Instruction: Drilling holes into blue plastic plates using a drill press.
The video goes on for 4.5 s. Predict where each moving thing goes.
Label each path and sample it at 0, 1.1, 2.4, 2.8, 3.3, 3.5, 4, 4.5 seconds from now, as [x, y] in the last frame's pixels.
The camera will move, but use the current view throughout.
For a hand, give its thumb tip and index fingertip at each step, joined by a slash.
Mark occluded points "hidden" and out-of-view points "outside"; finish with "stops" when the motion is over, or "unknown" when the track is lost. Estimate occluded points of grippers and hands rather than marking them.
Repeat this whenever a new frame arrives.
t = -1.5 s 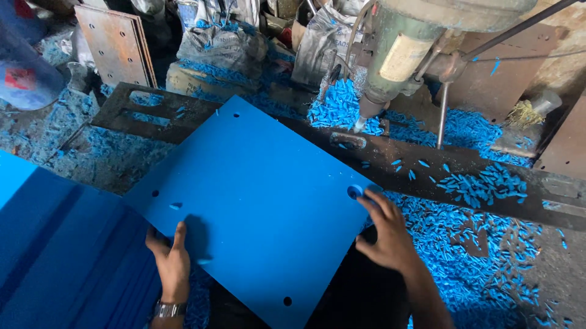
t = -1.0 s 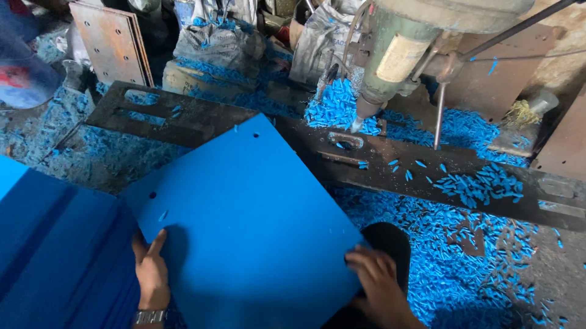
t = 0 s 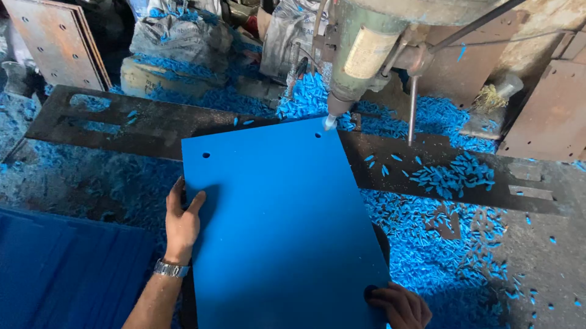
left hand: [202, 197]/[184, 180] [316, 151]/[287, 119] [321, 159]/[296, 123] stops
right hand: [383, 304]/[378, 301] outside/[550, 1] [411, 163]/[409, 155] [389, 157]/[395, 146] [454, 65]/[438, 55] outside outside outside

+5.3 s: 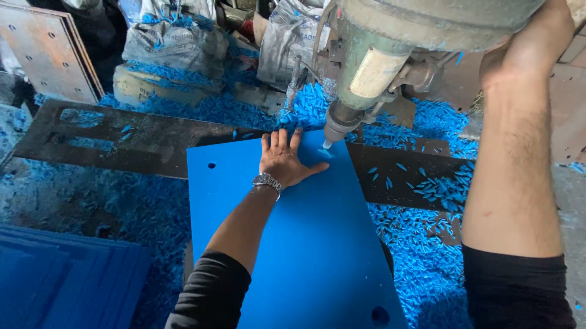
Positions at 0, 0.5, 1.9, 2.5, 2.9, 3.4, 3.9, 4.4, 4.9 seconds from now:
right hand: outside outside outside/[520, 1] [555, 4]/[532, 10] [558, 14]/[528, 34] [563, 21]/[522, 42] [559, 25]/[532, 24] [557, 30]/[523, 48] [561, 32]/[520, 47]

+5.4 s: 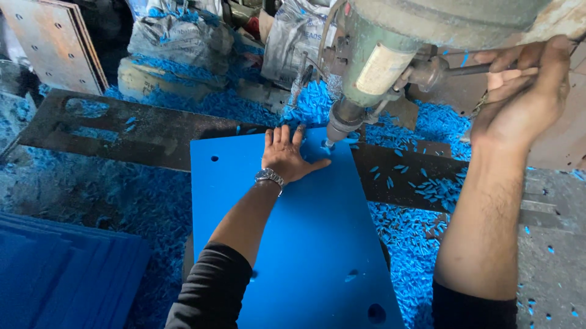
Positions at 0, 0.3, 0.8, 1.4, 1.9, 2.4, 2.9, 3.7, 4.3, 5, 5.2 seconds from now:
right hand: [567, 50]/[527, 70] [567, 48]/[526, 70] [560, 58]/[528, 69] [559, 59]/[525, 76] [554, 69]/[527, 85] [552, 76]/[517, 89] [549, 86]/[516, 97] [539, 89]/[520, 74] [537, 100]/[505, 113] [543, 96]/[509, 108] [531, 104]/[504, 116]

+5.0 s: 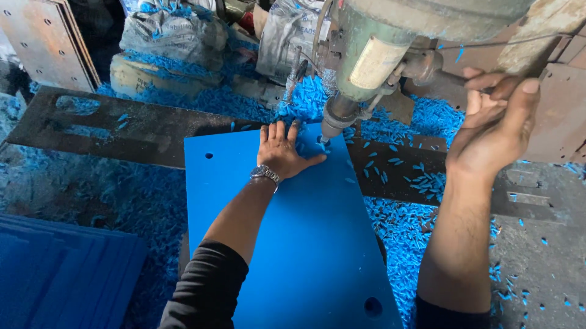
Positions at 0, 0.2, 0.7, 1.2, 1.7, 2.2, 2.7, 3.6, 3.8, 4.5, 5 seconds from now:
blue plastic plate with corner holes: [285, 228] [285, 230] [288, 228] [288, 228] [286, 229] [286, 230] [285, 229] [289, 232] [289, 232] [284, 250] [284, 251]
left hand: [324, 158]/[294, 122] [323, 159]/[294, 122] [325, 157]/[295, 120] [324, 157]/[295, 119] [324, 158]/[294, 120] [324, 159]/[295, 122] [324, 159]/[296, 121] [326, 160]/[296, 123] [325, 164]/[296, 126] [333, 188]/[315, 145] [384, 212]/[378, 182]
right hand: [535, 90]/[502, 102] [524, 98]/[497, 110] [522, 107]/[492, 121] [521, 110]/[493, 118] [519, 113]/[491, 127] [524, 115]/[491, 119] [521, 113]/[494, 128] [466, 44]/[445, 41] [445, 114]/[420, 124] [336, 177]/[337, 175] [434, 211]/[443, 209]

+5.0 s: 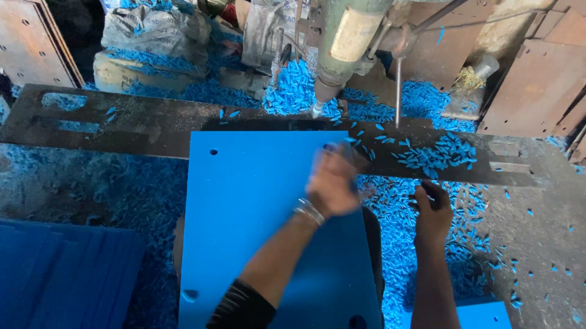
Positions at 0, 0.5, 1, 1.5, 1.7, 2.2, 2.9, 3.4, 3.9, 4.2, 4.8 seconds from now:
blue plastic plate with corner holes: [277, 233] [269, 231] [206, 227] [206, 232] [200, 233] [205, 246] [258, 231] [259, 216] [264, 217] stops
left hand: [370, 189]/[363, 161] [355, 324]/[368, 313] outside/[280, 328] [182, 309]/[181, 305] [109, 298]/[91, 304] [86, 300]/[76, 289] [153, 225]/[120, 203] [159, 199]/[129, 178] [226, 177]/[207, 154] [308, 142]/[279, 112] [307, 148]/[279, 118]
right hand: [418, 187]/[426, 185] [341, 226]/[347, 206] [306, 188]/[303, 169] [302, 188]/[316, 191] [332, 192]/[329, 191] [318, 272]/[325, 237] [360, 284]/[372, 250] [363, 262]/[368, 229] [368, 238]/[374, 210] [511, 31]/[507, 35] [457, 104]/[455, 102]

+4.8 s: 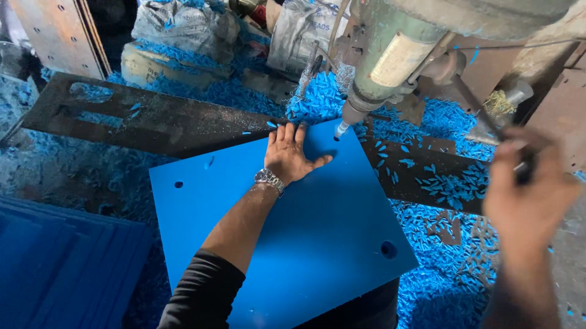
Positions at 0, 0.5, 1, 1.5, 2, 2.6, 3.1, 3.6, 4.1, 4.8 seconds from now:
right hand: [506, 137]/[504, 135] [417, 173]/[421, 159] [420, 136]/[399, 138] [550, 40]/[508, 7] outside outside outside outside outside outside/[574, 21]

